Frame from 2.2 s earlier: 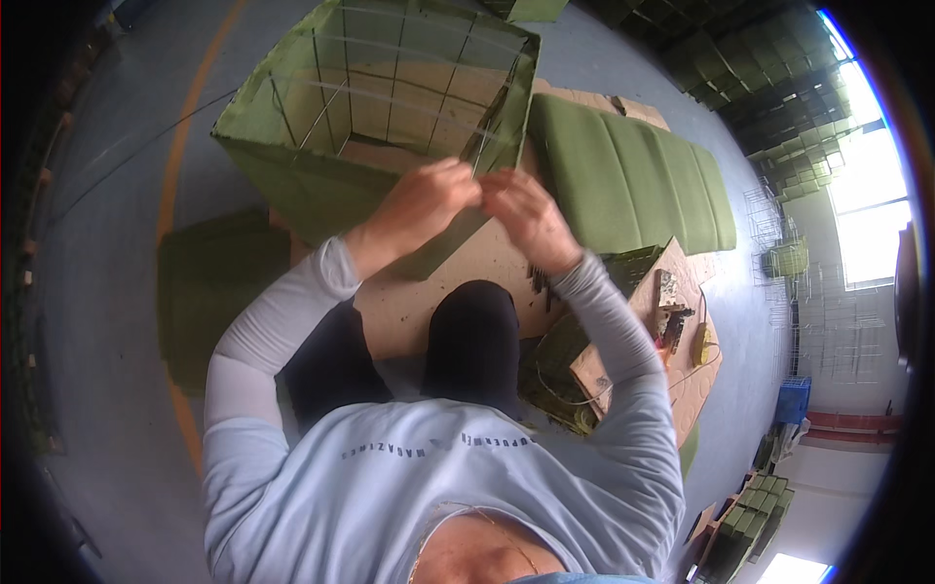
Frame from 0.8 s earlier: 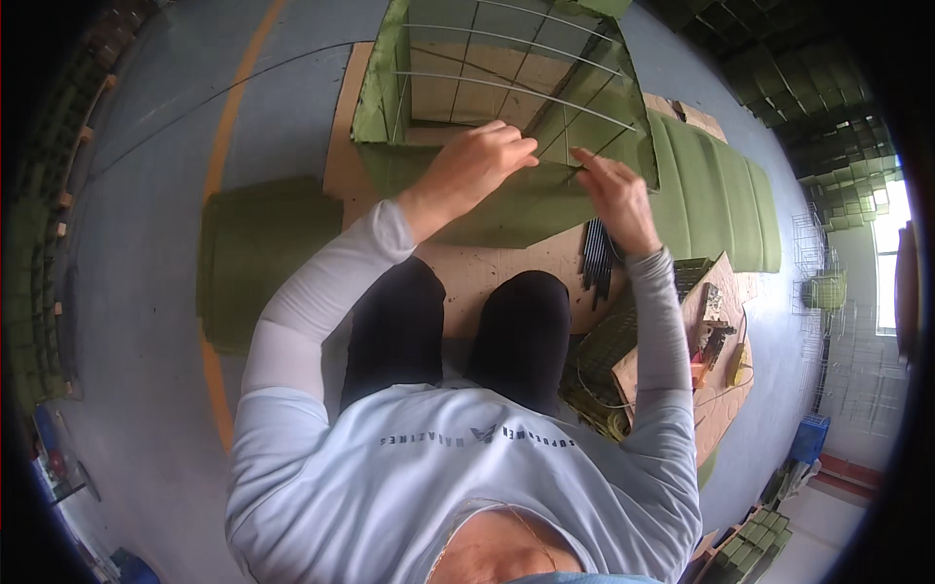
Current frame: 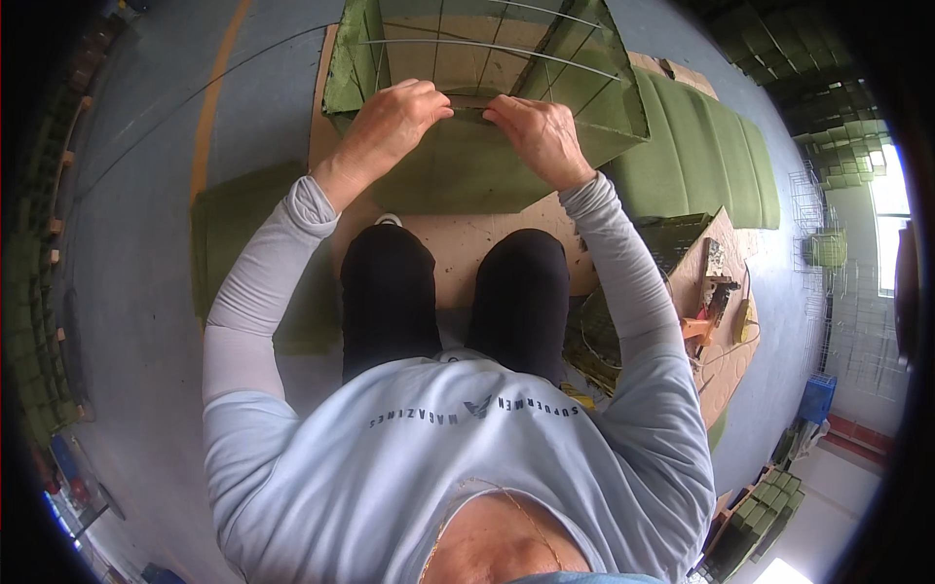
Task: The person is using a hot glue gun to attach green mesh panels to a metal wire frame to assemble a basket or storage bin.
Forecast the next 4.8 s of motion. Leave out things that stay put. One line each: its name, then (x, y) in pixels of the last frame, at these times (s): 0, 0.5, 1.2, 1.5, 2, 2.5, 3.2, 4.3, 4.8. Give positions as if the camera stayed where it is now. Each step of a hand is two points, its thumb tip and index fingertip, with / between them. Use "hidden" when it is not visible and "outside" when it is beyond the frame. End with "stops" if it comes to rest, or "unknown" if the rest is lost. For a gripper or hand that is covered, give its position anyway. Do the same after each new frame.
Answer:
left hand: (444, 118)/(444, 102) (381, 117)/(382, 101) (477, 121)/(477, 106) (464, 114)/(466, 98) (457, 122)/(467, 99) (443, 111)/(438, 94) (403, 122)/(386, 99) (330, 339)/(326, 346) (311, 326)/(307, 332)
right hand: (491, 115)/(500, 109) (565, 123)/(581, 126) (498, 120)/(505, 110) (532, 111)/(537, 110) (534, 124)/(545, 115) (560, 115)/(574, 125) (627, 120)/(643, 100) (617, 251)/(623, 242) (678, 382)/(676, 385)

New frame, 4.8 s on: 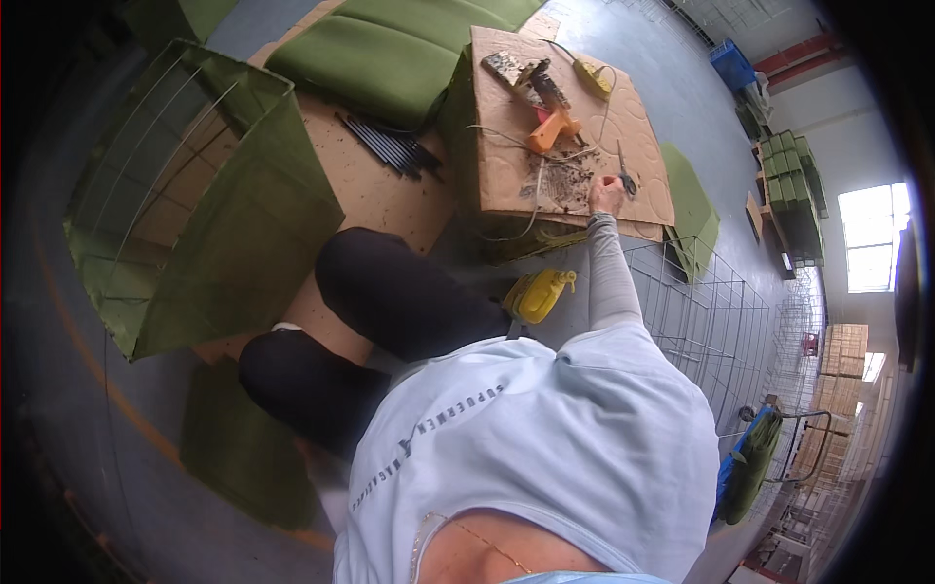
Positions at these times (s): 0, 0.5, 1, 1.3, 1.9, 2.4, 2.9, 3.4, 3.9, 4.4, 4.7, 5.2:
green fabric-covered wire basket: (202, 197) (202, 197) (202, 197) (202, 197) (202, 206) (194, 208) (190, 210) stops
orange hot glue gun: (552, 120) (552, 120) (546, 118) (560, 109) (537, 50) (333, 41) (220, 298) (205, 365) (205, 362) (203, 368) (199, 372) (209, 358)
left hand: (331, 447)/(334, 453) (315, 447)/(317, 454) (310, 443)/(310, 449) (256, 433)/(254, 432) (118, 351)/(131, 316) (129, 357)/(140, 343) (128, 326)/(129, 318) (116, 306)/(114, 297) stops
right hand: (599, 177)/(602, 181) (615, 177)/(617, 176) (540, 122)/(547, 136) (544, 112)/(541, 114) (513, 67)/(502, 63) (330, 73)/(320, 52) (272, 305)/(247, 277) (272, 371)/(245, 356) (270, 365)/(251, 357) (265, 370)/(248, 362) (260, 374)/(245, 364) (270, 361)/(254, 351)

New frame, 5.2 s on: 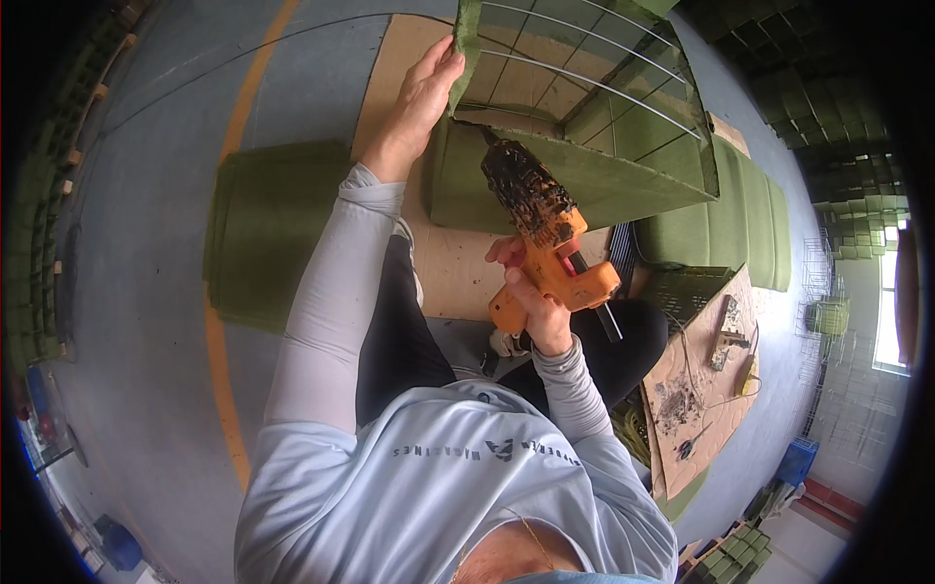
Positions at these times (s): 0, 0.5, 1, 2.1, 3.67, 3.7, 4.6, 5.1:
orange hot glue gun: (549, 237) (566, 241) (581, 246) (607, 254) (627, 259) (629, 260) (654, 268) (665, 272)
right hand: (508, 276)/(508, 254) (523, 279)/(528, 258) (536, 277)/(544, 255) (561, 279)/(568, 261) (584, 281)/(589, 264) (585, 281)/(590, 264) (615, 281)/(621, 268) (631, 281)/(636, 269)

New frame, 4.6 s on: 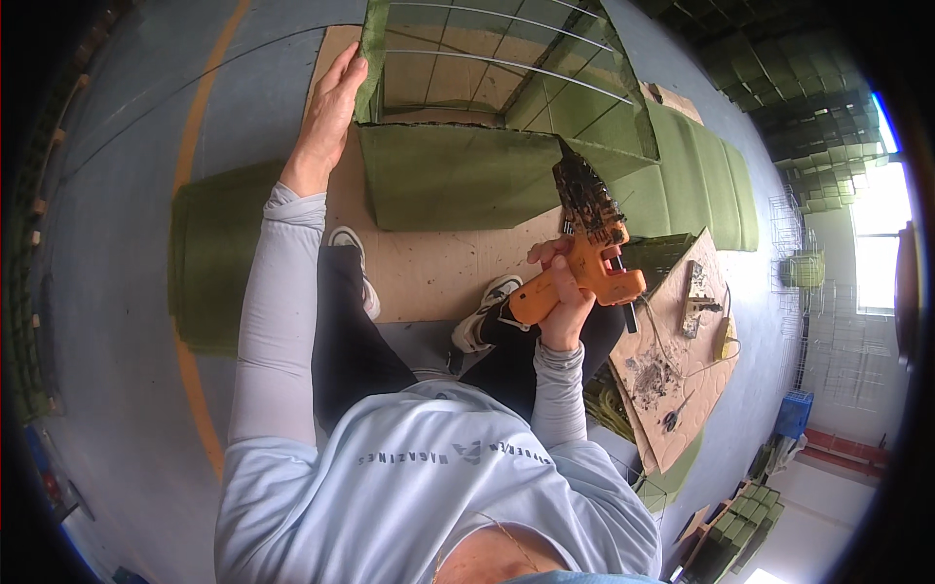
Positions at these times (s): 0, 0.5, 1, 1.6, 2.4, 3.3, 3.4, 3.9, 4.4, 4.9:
orange hot glue gun: (595, 241) (608, 244) (623, 245) (609, 243) (579, 240) (547, 235) (541, 235) (597, 242) (618, 246) (616, 245)
right hand: (554, 260)/(560, 246) (571, 258)/(577, 245) (591, 254)/(595, 241) (572, 256)/(580, 241) (540, 261)/(543, 243) (511, 260)/(513, 242) (504, 261)/(506, 242) (560, 258)/(564, 241) (580, 257)/(586, 238) (580, 258)/(587, 240)

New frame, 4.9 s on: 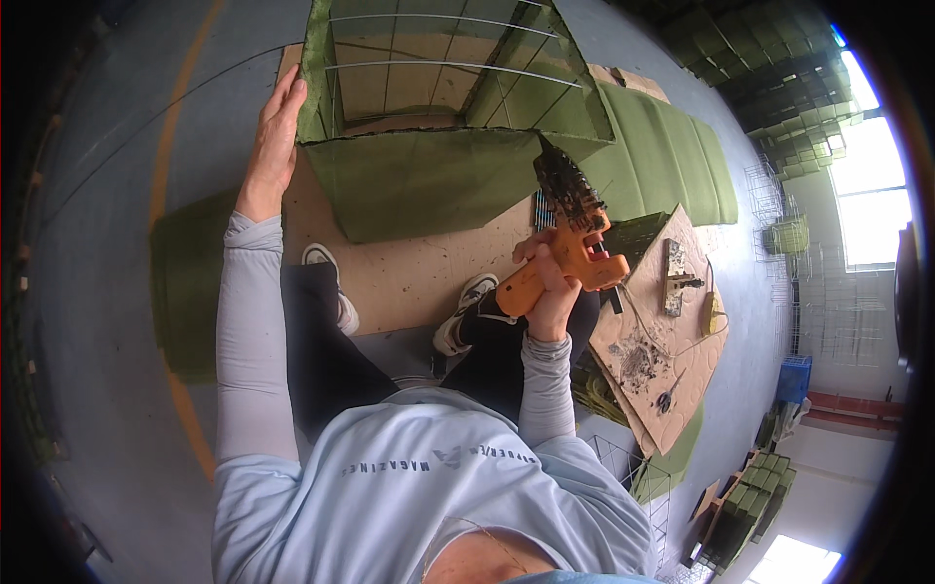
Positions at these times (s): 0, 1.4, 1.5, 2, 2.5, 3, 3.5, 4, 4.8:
orange hot glue gun: (577, 231) (624, 233) (627, 234) (636, 232) (625, 234) (606, 233) (587, 231) (594, 232) (619, 233)
right hand: (540, 249)/(547, 229) (594, 234)/(596, 225) (597, 232)/(599, 225) (608, 229)/(606, 222) (596, 233)/(596, 226) (575, 241)/(576, 228) (554, 246)/(556, 231) (562, 244)/(563, 230) (588, 235)/(589, 227)

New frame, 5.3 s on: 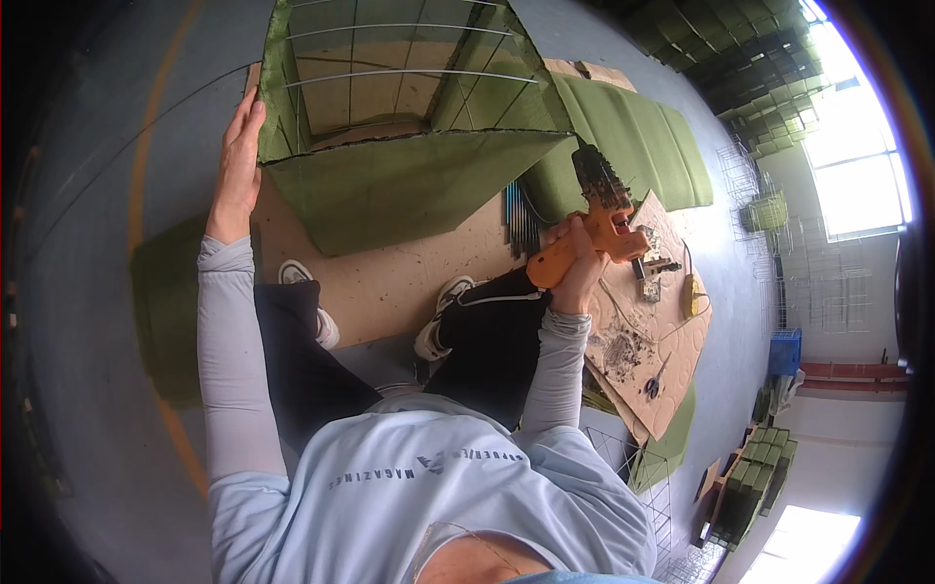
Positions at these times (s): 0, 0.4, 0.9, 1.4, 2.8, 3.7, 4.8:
green fabric-covered wire basket: (406, 123) (411, 118) (413, 115) (388, 114) (389, 122) (366, 112) (419, 116)
orange hot glue gun: (605, 222) (598, 221) (577, 227) (687, 211) (557, 219) (647, 302) (644, 280)
left hand: (259, 100)/(256, 89) (261, 99)/(260, 89) (261, 98)/(264, 88) (256, 102)/(258, 90) (259, 105)/(258, 92) (238, 111)/(240, 95) (261, 292)/(253, 298)
right hand: (574, 220)/(574, 214) (569, 222)/(571, 215) (556, 230)/(558, 215) (663, 199)/(658, 182) (521, 230)/(512, 210) (648, 301)/(633, 299) (550, 247)/(558, 250)

